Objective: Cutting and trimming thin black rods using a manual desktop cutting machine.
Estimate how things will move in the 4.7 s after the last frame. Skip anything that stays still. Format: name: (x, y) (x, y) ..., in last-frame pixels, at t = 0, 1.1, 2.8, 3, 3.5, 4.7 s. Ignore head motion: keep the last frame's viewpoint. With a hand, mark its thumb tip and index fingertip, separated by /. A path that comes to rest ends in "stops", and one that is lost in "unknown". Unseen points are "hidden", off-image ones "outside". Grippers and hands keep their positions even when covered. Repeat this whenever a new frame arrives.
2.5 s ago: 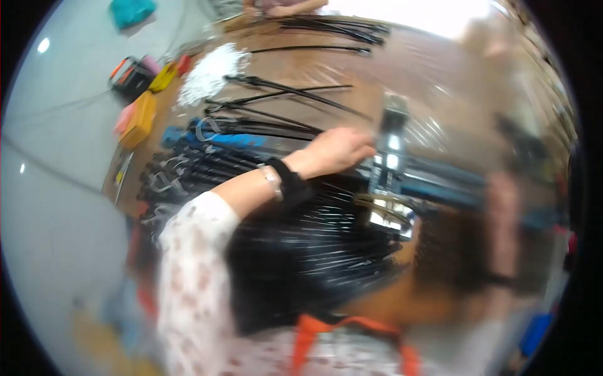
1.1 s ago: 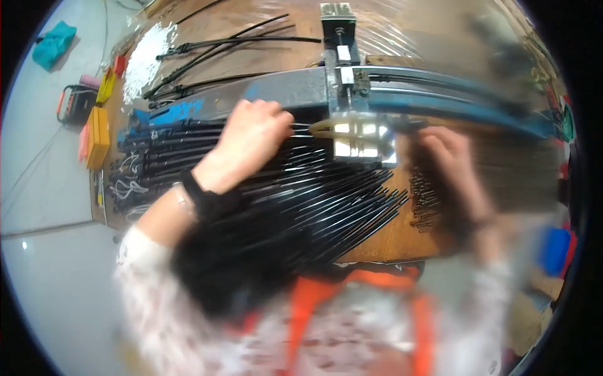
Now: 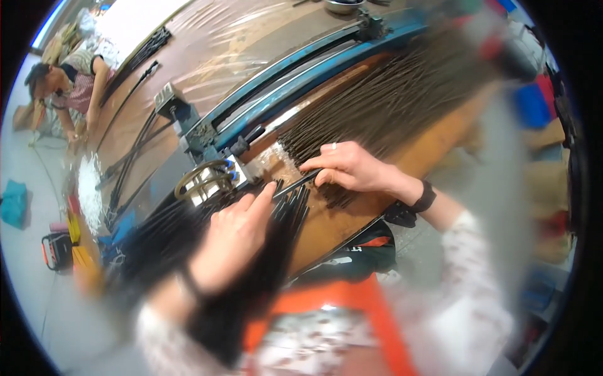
black umbrella shaft: (234, 219) (231, 139) (84, 212) (96, 246) (116, 235) (123, 272)
long thin coil spring: (377, 127) (391, 71) (147, 28) (109, 103) (202, 100) hidden
left hand: (268, 211)/(272, 186) (271, 123)/(281, 99) (86, 206)/(77, 187) (99, 246)/(90, 231) (128, 212)/(124, 199) (140, 226)/(137, 220)
right hand: (319, 177)/(305, 165) (370, 82)/(372, 60) (179, 135)/(177, 132) (178, 143)/(179, 140) (297, 51)/(294, 54) (249, 81)/(245, 80)

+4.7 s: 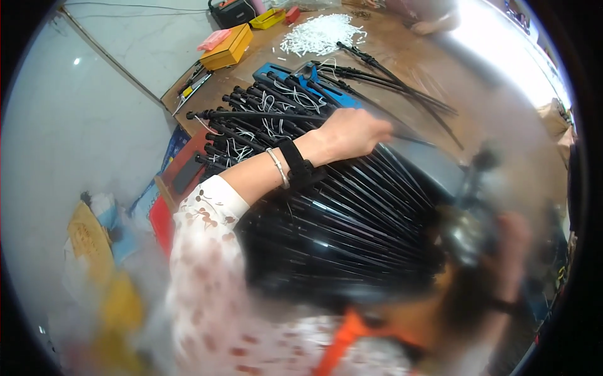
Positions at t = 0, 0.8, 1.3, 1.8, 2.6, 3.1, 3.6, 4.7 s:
black umbrella shaft: (316, 118) (419, 126) (398, 115) (408, 123) (427, 142) (418, 113) (417, 101) hidden
black umbrella shaft: hidden hidden hidden hidden hidden hidden (363, 169) (485, 241)
left hand: (384, 138)/(382, 131) (459, 173)/(462, 167) (461, 174)/(454, 166) (457, 178)/(458, 168) (447, 166)/(444, 163) (417, 143)/(423, 140) (405, 208)/(406, 204) (486, 249)/(502, 257)
right hand: (504, 214)/(505, 211) (526, 255)/(526, 256) (519, 249)/(521, 251) (516, 255)/(519, 248) (470, 250)/(476, 240) (474, 262)/(475, 256) (483, 276)/(484, 274) (494, 290)/(516, 281)

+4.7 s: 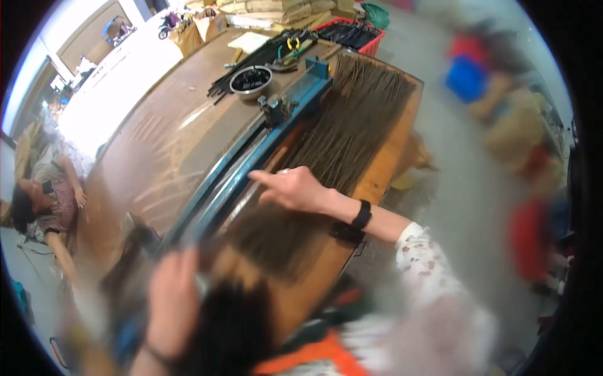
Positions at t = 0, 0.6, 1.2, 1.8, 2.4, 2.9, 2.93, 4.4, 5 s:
black umbrella shaft: (174, 291) (168, 274) (134, 311) (96, 338) (120, 355) (123, 312) (123, 312) (136, 305) (134, 307)
long thin coil spring: (269, 183) (253, 187) (210, 241) (93, 202) (113, 243) (180, 222) (179, 220) (192, 215) hidden
left hand: (190, 276)/(198, 246) (188, 259)/(191, 237) (167, 290)/(168, 265) (99, 330)/(88, 317) (119, 340)/(112, 333) (147, 284)/(146, 278) (148, 280)/(148, 276) (161, 269)/(161, 272) (158, 268)/(158, 271)
right hand: (259, 212)/(243, 188) (248, 203)/(234, 174) (209, 246)/(191, 238) (152, 252)/(150, 249) (159, 269)/(163, 262) (232, 156)/(232, 157) (233, 155)/(234, 157) (238, 170)/(235, 166) (225, 247)/(211, 239)

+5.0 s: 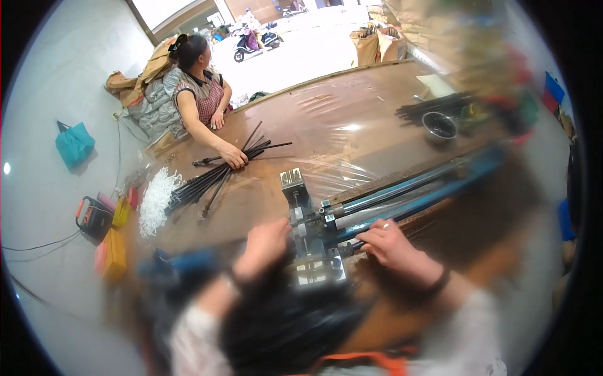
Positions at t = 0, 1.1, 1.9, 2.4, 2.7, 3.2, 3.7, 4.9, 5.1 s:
black umbrella shaft: hidden hidden hidden hidden hidden (266, 310) (272, 306) (291, 298) (300, 298)
left hand: (288, 228)/(283, 230) (335, 269)/(321, 265) (316, 297)/(308, 292) (279, 308)/(284, 305) (279, 299)/(285, 297) (315, 309)/(322, 299) (318, 306)/(327, 291) (370, 296)/(376, 276) (377, 295)/(383, 274)
right hand: (367, 250)/(362, 236) (384, 259)/(384, 255) (387, 249)/(390, 245) (378, 264)/(380, 257) (379, 262)/(382, 254) (404, 268)/(399, 263) (398, 273)/(398, 268) (421, 266)/(415, 251) (422, 271)/(419, 253)

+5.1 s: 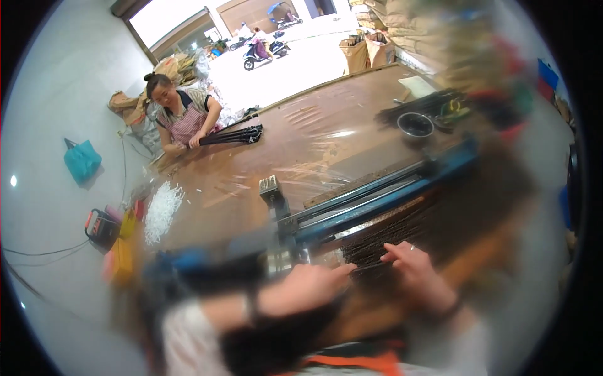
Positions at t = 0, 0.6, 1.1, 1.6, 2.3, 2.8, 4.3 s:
black umbrella shaft: (273, 285) (366, 224) (375, 210) (291, 227) (203, 231) (157, 228) (206, 243)
long thin coil spring: (410, 249) (417, 200) (417, 203) (402, 215) (344, 214) (292, 153) hidden
left hand: (345, 286)/(352, 267) (331, 213)/(347, 202) (337, 218)/(350, 211) (318, 231)/(334, 215) (260, 242)/(276, 223) (194, 223)/(191, 213) (273, 225)/(268, 229)
right hand: (392, 264)/(387, 246) (405, 220)/(412, 186) (410, 216)/(412, 192) (386, 220)/(389, 193) (345, 223)/(339, 206) (344, 210)/(343, 207) (406, 174)/(408, 172)

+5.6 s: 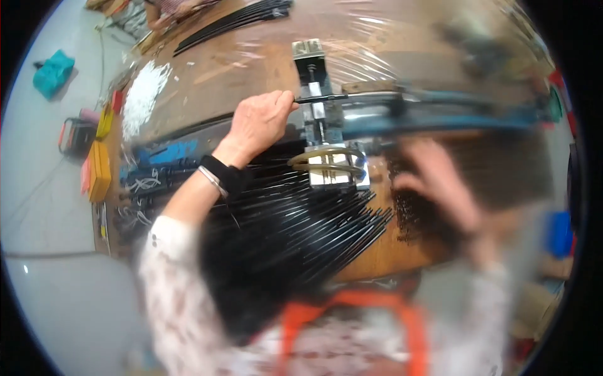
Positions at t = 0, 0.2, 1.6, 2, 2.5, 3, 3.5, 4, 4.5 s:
black umbrella shaft: (236, 115) (219, 92) (227, 78) stops
black umbrella shaft: hidden hidden (337, 214) (362, 146) (351, 118) (286, 104) (190, 80) (149, 154) (216, 121)
long thin coil spring: hidden hidden (469, 204) (492, 153) (486, 131) (467, 130) outside (273, 35) hidden
left hand: (295, 104)/(286, 105) (248, 94)/(248, 92) (381, 216)/(384, 210) (402, 154)/(418, 138) (387, 121)/(401, 106) (335, 116)/(364, 103) (197, 76)/(198, 57) (161, 145)/(158, 131) (302, 109)/(296, 104)
right hand: (403, 178)/(409, 156) (406, 183)/(412, 169) (414, 215)/(412, 197) (466, 159)/(486, 130) (469, 135)/(487, 115) (433, 140)/(445, 117) (384, 103)/(381, 96) (321, 91)/(322, 93) (475, 103)/(475, 102)

